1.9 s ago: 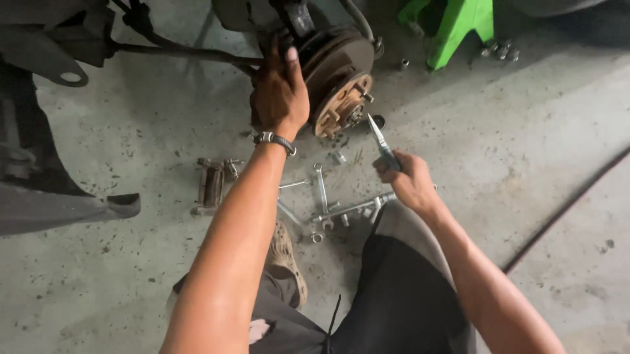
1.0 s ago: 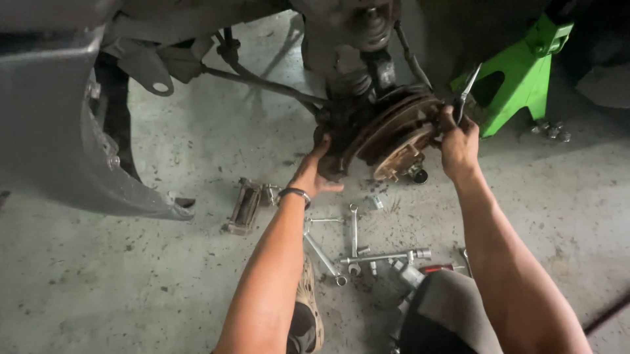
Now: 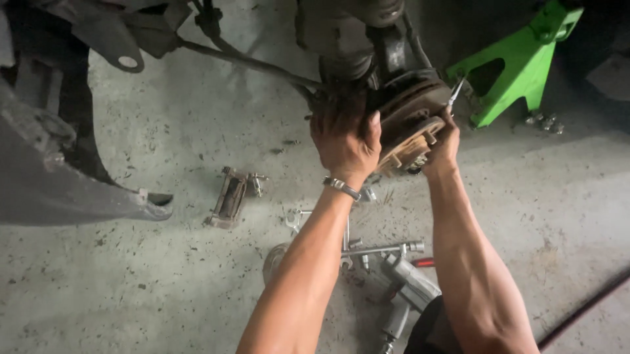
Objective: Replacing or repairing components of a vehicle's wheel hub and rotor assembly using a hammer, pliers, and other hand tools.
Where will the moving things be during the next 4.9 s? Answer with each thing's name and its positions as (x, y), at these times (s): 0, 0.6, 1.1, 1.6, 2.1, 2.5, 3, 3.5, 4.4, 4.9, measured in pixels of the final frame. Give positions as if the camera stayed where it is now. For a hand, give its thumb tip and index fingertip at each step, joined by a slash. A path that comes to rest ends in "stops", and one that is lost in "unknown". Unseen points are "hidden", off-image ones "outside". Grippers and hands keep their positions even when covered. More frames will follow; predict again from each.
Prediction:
needle-nose pliers with teal handles: (451, 102) (468, 143) (453, 195) (447, 197) (449, 200) (409, 203) (405, 213) (406, 204) (408, 209) (409, 197)
rusty brake rotor and hub assembly: (404, 120) (406, 139) (452, 138) stops
metal axle nut: (408, 178) (408, 178) (408, 178) (407, 175) (384, 175) (387, 162) (413, 169) (414, 171) (414, 169) (406, 165)
left hand: (376, 114)/(362, 90) (340, 113)/(342, 90) (357, 153)/(338, 161) (408, 169)/(383, 178) (372, 170)/(377, 176) (366, 157)/(382, 167) (363, 173)/(369, 177) (401, 185)/(389, 179) (394, 191)/(393, 191) (394, 188)/(398, 186)
right hand: (450, 107)/(426, 105) (458, 150)/(445, 147) (438, 203)/(428, 198) (436, 203)/(422, 202) (438, 206)/(425, 206) (410, 223)/(401, 227) (420, 234)/(391, 227) (423, 227)/(380, 218) (429, 237)/(394, 224) (409, 225)/(396, 218)

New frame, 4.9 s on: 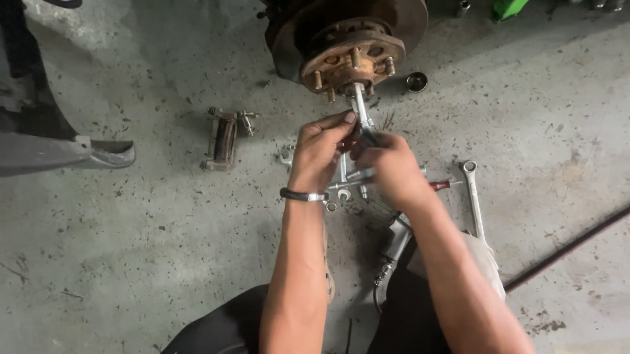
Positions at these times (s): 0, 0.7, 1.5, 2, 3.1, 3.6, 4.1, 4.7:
needle-nose pliers with teal handles: (366, 128) (371, 128) (394, 126) (387, 129) (373, 122) (366, 138) (376, 139) (417, 154)
metal axle nut: (355, 89) (366, 91) (355, 87) (347, 83) (365, 82) (365, 90) (374, 101) (361, 99)
left hand: (352, 119)/(358, 117) (360, 117)/(362, 125) (359, 86)/(361, 97) (344, 78)/(351, 87) (361, 126)/(369, 120) (360, 113)/(359, 118) (360, 113)/(358, 132) (372, 97)/(350, 110)
right hand: (363, 158)/(353, 151) (392, 151)/(365, 146) (393, 149)/(382, 142) (395, 156)/(380, 145) (368, 160)/(360, 145) (388, 165)/(361, 154) (365, 171)/(363, 159) (412, 179)/(422, 175)

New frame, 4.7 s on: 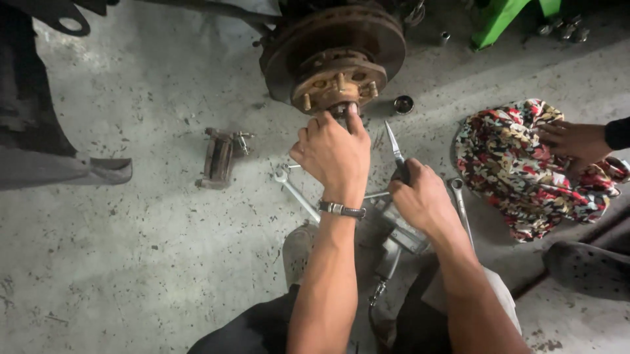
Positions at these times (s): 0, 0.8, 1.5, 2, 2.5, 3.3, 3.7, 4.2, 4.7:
needle-nose pliers with teal handles: (400, 160) (400, 146) (401, 146) (399, 138) (357, 148) (364, 153) (328, 157) (346, 176) (343, 162)
floral cloth rag: (537, 167) (537, 167) (537, 167) (537, 167) (537, 167) (537, 167) (537, 167) (519, 155) (438, 177)
metal axle nut: (343, 111) (344, 105) (336, 114) (334, 101) (344, 107) (361, 113) (316, 120) (325, 123) (341, 122)
left hand: (353, 108)/(334, 122) (329, 111)/(356, 117) (350, 115)/(333, 123) (318, 106)/(343, 124) (312, 118)/(321, 141) (330, 145)/(324, 148) (451, 144)/(427, 123) (386, 196)/(376, 185) (341, 210)/(347, 185)
right hand: (397, 184)/(406, 180) (397, 172)/(390, 162) (395, 170)/(390, 161) (396, 164)/(391, 157) (381, 174)/(359, 170) (401, 184)/(368, 170) (370, 165)/(340, 165) (365, 206)/(358, 184) (372, 190)/(351, 182)

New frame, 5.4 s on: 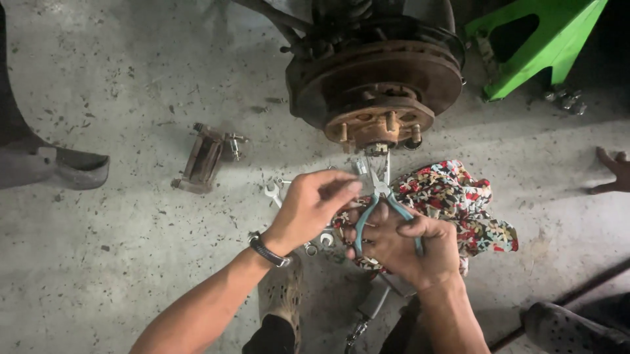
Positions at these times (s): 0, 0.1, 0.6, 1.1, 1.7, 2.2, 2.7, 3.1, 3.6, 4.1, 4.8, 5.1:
needle-nose pliers with teal handles: (382, 193) (377, 194) (390, 199) (405, 187) (416, 193) (391, 197) (394, 182) (388, 190) (415, 190) (417, 197) (444, 196) (430, 193)
floral cloth rag: (433, 211) (433, 211) (433, 211) (433, 211) (433, 211) (433, 211) (452, 205) (443, 203) (447, 208) (422, 210) stops
metal axle nut: (377, 149) (374, 149) (361, 141) (367, 137) (368, 142) (368, 130) (389, 146) (388, 146) (410, 152) (390, 139) (396, 124) (390, 117)
left hand: (354, 185)/(358, 181) (357, 182)/(360, 176) (363, 148)/(362, 163) (361, 137)/(372, 156) (376, 143)/(368, 166) (355, 134)/(379, 138) (362, 171)/(382, 161) (374, 216)/(386, 201) (372, 234)/(371, 225) (376, 206)/(373, 201) (394, 127)/(390, 159) (375, 125)/(398, 137)
right hand: (412, 233)/(382, 215) (404, 230)/(374, 211) (381, 235)/(383, 222) (396, 227)/(387, 213) (428, 230)/(410, 210) (431, 237)/(391, 220) (429, 213)/(394, 200) (402, 226)/(379, 212) (448, 228)/(409, 209) (411, 237)/(403, 216) (433, 233)/(424, 209) (423, 241)/(416, 230)

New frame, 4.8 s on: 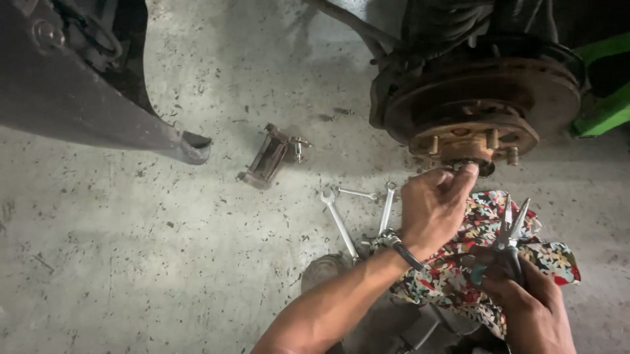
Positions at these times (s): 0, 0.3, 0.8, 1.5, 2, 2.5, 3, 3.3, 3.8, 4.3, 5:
needle-nose pliers with teal handles: (508, 245) (495, 238) (489, 240) (472, 230) (489, 241) (518, 265) (516, 259) (497, 251) (508, 251) (501, 255) (511, 253)
metal axle nut: (467, 167) (462, 160) (470, 179) (470, 179) (447, 169) (461, 171) (478, 175) (473, 172) (465, 168) (454, 172) (462, 178)
left hand: (471, 169)/(460, 198) (450, 165)/(471, 179) (443, 192)/(448, 204) (435, 186)/(429, 207) (445, 170)/(458, 184) (472, 179)/(469, 189) (491, 176)/(473, 204) (486, 170)/(475, 197) (456, 174)/(480, 189) (458, 172)/(454, 199) (470, 180)/(458, 204)
right hand: (494, 280)/(484, 255) (483, 286)/(476, 273) (531, 285)/(481, 258) (465, 264)/(483, 244) (487, 275)/(492, 260) (506, 308)/(511, 297) (514, 282)/(508, 278) (488, 280)/(491, 267) (500, 281)/(494, 264) (488, 285)/(487, 271) (495, 283)/(490, 271)

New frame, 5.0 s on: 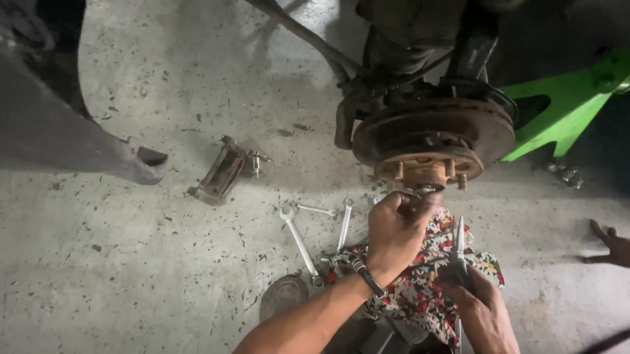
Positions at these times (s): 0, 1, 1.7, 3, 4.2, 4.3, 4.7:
needle-nose pliers with teal handles: (460, 259) (423, 234) (429, 233) (451, 235) (438, 227) (429, 231) (433, 222)
floral cloth rag: (423, 280) (433, 255) (410, 255) (423, 257) (419, 255) (418, 253) (417, 249)
metal axle nut: (424, 191) (428, 189) (424, 193) (408, 179) (432, 191) (423, 192) (433, 185)
left hand: (434, 196)/(421, 217) (399, 260)/(410, 262) (375, 293)/(372, 291) (394, 183)/(423, 195) (398, 296)/(396, 283) (393, 304)/(387, 290) (387, 297)/(386, 292)
right hand: (446, 287)/(441, 275) (438, 266)/(411, 252) (409, 266)/(426, 256) (452, 269)/(439, 244) (440, 267)/(421, 249) (422, 274)/(415, 252) (460, 260)/(428, 239)

